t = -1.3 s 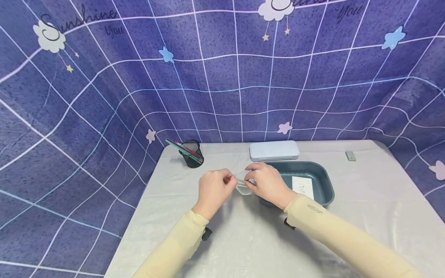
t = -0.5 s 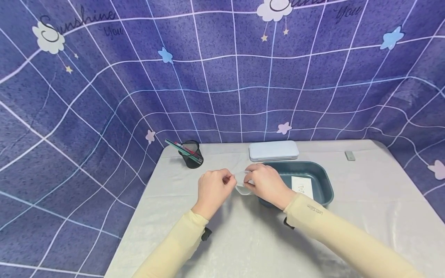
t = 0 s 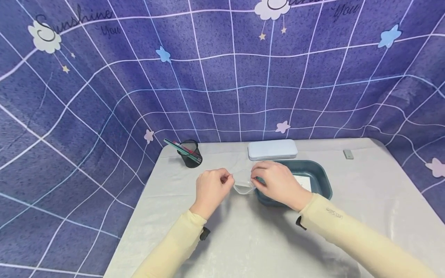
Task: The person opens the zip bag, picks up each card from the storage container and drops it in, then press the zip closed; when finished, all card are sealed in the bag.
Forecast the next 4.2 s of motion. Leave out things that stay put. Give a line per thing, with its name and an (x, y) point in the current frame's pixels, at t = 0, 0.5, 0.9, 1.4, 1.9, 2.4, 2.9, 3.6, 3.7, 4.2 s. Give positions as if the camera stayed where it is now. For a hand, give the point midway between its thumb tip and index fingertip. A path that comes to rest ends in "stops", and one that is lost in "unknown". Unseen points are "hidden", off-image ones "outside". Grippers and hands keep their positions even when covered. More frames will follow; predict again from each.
white paper card with writing: (304, 184) (304, 184) (304, 184) (304, 184) (299, 187) (297, 186) (298, 185) (292, 180) (290, 179) (275, 173)
right hand: (248, 179) (273, 168) (289, 170) (293, 182) (297, 188) (294, 185) (295, 177) (291, 176) (289, 176) (280, 173)

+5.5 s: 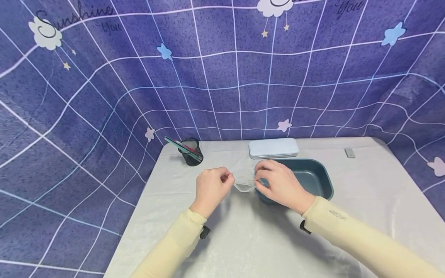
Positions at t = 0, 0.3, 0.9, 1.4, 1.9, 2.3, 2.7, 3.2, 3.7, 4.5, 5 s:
clear plastic zip bag: (244, 182) (243, 182) (242, 182) (241, 182) (242, 182) (242, 181) (238, 178) (228, 177) (229, 184) stops
left hand: (226, 177) (227, 177) (227, 177) (226, 177) (226, 175) (222, 174) (219, 169) (210, 166) (211, 167) stops
right hand: (252, 182) (247, 180) (245, 180) (244, 181) (239, 175) (246, 181) (245, 173) (236, 167) (238, 168) (240, 167) (220, 169)

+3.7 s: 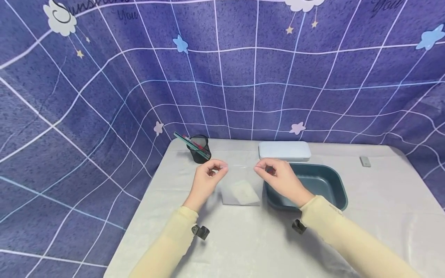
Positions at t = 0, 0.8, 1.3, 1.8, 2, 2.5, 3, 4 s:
right hand: (251, 170) (253, 170) (232, 171) (228, 169) (229, 169) (238, 170) (249, 170) (260, 173)

